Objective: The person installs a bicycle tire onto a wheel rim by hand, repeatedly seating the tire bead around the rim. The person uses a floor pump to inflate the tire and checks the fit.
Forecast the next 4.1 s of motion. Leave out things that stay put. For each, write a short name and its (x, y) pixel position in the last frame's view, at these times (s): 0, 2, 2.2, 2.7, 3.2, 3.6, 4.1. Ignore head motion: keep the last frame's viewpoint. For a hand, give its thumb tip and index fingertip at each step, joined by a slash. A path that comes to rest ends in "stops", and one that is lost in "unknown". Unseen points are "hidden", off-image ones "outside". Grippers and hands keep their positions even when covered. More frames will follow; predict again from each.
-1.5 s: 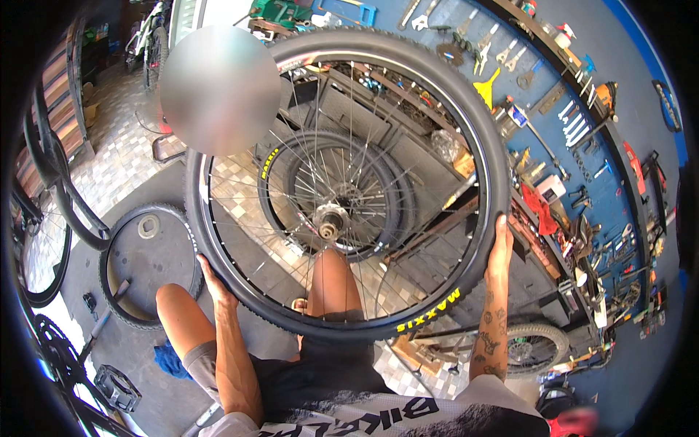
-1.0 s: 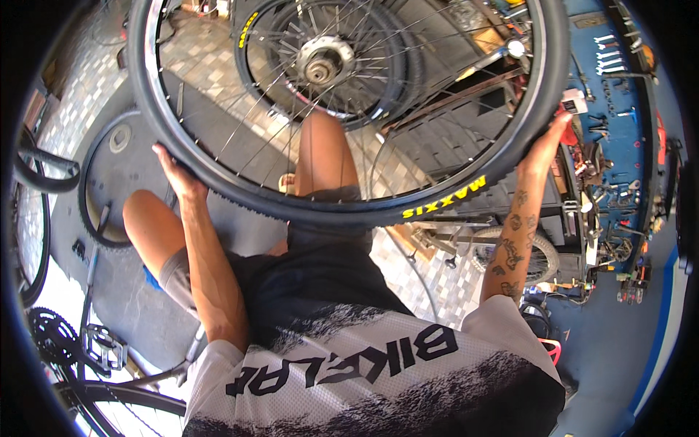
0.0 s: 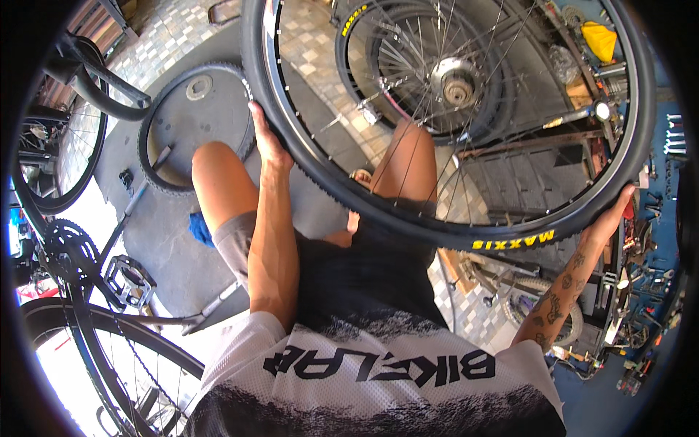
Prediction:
bicycle wheel with black Maxxis tire and red rim decal: (450, 82) (306, 140) (294, 162) (294, 147) (286, 138) (293, 132) (301, 121)
left hand: (244, 107)/(284, 101) (320, 112)/(325, 68) (297, 100)/(296, 73) (303, 79)/(297, 62) (299, 74)/(290, 56) (301, 81)/(290, 60) (308, 66)/(301, 49)
right hand: (632, 187)/(617, 169) (350, 97)/(342, 56) (322, 94)/(323, 61) (314, 75)/(315, 49) (314, 69)/(314, 43) (322, 71)/(322, 46) (320, 69)/(318, 36)

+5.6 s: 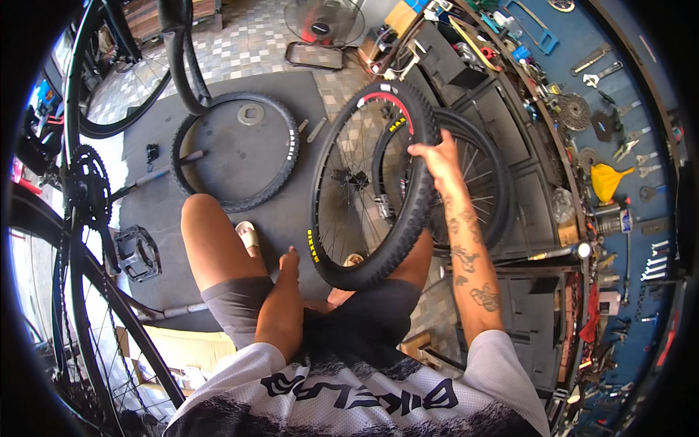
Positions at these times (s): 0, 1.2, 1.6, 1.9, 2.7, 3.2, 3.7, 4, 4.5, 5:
bicycle wheel with black Maxxis tire and red rim decal: (369, 184) (432, 153) (441, 145) (440, 145) (440, 174) (425, 97) (446, 198) (448, 190) (455, 199) (457, 205)
left hand: (293, 240)/(293, 258) (278, 178)/(304, 180) (283, 176)/(310, 182) (286, 176)/(316, 182) (294, 161)/(312, 166) (293, 168)/(313, 161) (296, 169)/(317, 172) (288, 169)/(315, 175) stops
right hand: (414, 152)/(435, 132) (601, 204)/(569, 176) (602, 215)/(573, 189) (599, 208)/(579, 193) (612, 179)/(605, 181) (622, 115)/(605, 106) (596, 162)/(573, 168) (603, 173)/(578, 175) (612, 185)/(585, 186) (622, 186)/(606, 178)

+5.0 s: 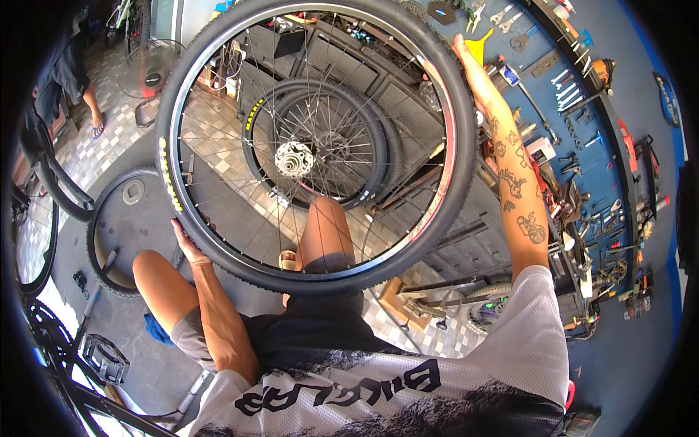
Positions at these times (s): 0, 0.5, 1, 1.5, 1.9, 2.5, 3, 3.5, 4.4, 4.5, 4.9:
bicycle wheel with black Maxxis tire and red rim decal: (309, 151) (273, 118) (242, 169) (246, 200) (250, 219) (234, 213) (237, 206) (239, 213) (242, 219) (242, 220) (236, 222)
left hand: (171, 220)/(194, 209) (110, 245)/(146, 198) (264, 219)/(223, 189) (197, 176)/(186, 135) (215, 194)/(208, 175) (213, 179)/(201, 160) (220, 172)/(208, 154) (222, 173)/(211, 155) (218, 181)/(206, 154) (205, 189)/(194, 160) (203, 180)/(200, 161)
right hand: (462, 36)/(450, 43) (451, 39)/(456, 36) (223, 117)/(230, 120) (238, 175)/(238, 153) (275, 182)/(268, 163) (228, 175)/(229, 149) (230, 169)/(233, 145) (232, 170)/(237, 150) (236, 175)/(235, 147) (241, 177)/(237, 145) (262, 167)/(254, 144)

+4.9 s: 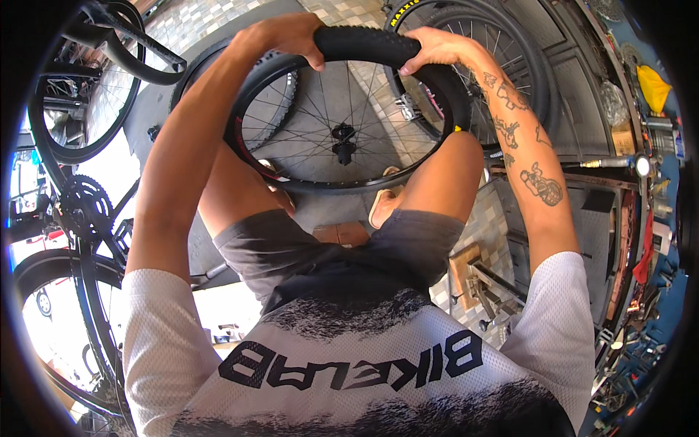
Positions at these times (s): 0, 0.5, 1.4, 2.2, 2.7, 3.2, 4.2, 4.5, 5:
bicycle wheel with black Maxxis tire and red rim decal: (344, 126) (341, 124) (346, 119) (378, 113) (407, 117) (430, 71) (475, 87) (481, 75) (488, 93)
left hand: (316, 67)/(319, 44) (354, 63)/(346, 39) (353, 65)/(348, 38) (317, 129)/(316, 128) (321, 176)/(329, 195) (295, 129)/(318, 128) (293, 107)/(316, 103) (292, 105)/(316, 102) (290, 100)/(313, 97)
right hand: (399, 76)/(397, 45) (367, 66)/(381, 38) (379, 71)/(394, 46) (445, 90)/(441, 46) (468, 83)/(485, 65) (551, 211)/(564, 140) (666, 231)/(627, 167) (675, 173)/(641, 126) unknown

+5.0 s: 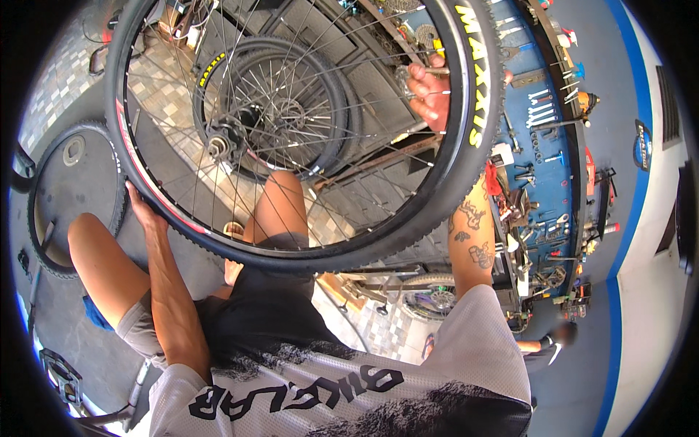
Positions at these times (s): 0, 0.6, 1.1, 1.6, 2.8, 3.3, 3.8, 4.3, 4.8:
bicycle wheel with black Maxxis tire and red rim decal: (289, 115) (273, 135) (270, 139) (262, 147) (276, 123) (280, 112) (282, 112) (280, 114) (285, 120)
left hand: (128, 183)/(146, 174) (130, 178)/(148, 171) (130, 179)/(151, 173) (129, 178)/(152, 170) (141, 174)/(163, 172) (140, 170)/(159, 167) (139, 169)/(157, 169) (146, 168)/(162, 163) (149, 164)/(164, 157)
right hand: (492, 75)/(432, 59) (463, 64)/(446, 64) (478, 68)/(443, 57) (479, 82)/(479, 92) (490, 119)/(467, 118) (469, 116)/(463, 125) (475, 116)/(468, 128) (488, 125)/(477, 124) (484, 120)/(480, 132)

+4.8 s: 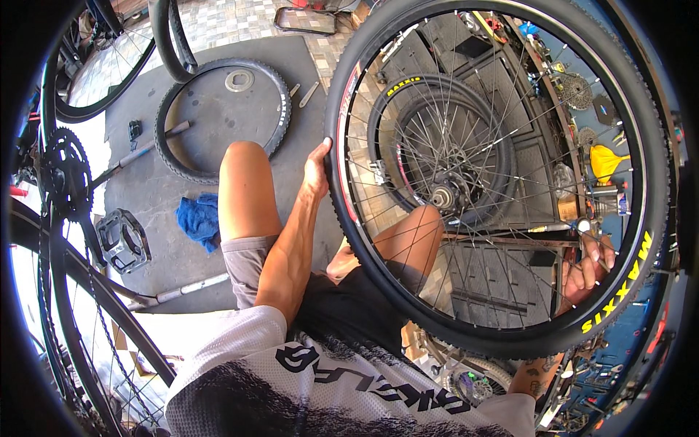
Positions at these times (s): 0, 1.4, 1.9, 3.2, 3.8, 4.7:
bicycle wheel with black Maxxis tire and red rim decal: (478, 180) (494, 183) (492, 182) (374, 185) (357, 169) (357, 181)
left hand: (326, 139)/(342, 141) (320, 133)/(334, 136) (319, 134)/(334, 136) (269, 198)/(266, 197) (366, 127)/(357, 92) (360, 142)/(359, 105)
right hand: (612, 256)/(605, 265) (601, 263)/(603, 274) (598, 260)/(603, 270) (475, 138)/(466, 139) (396, 134)/(409, 109) (376, 143)/(392, 109)

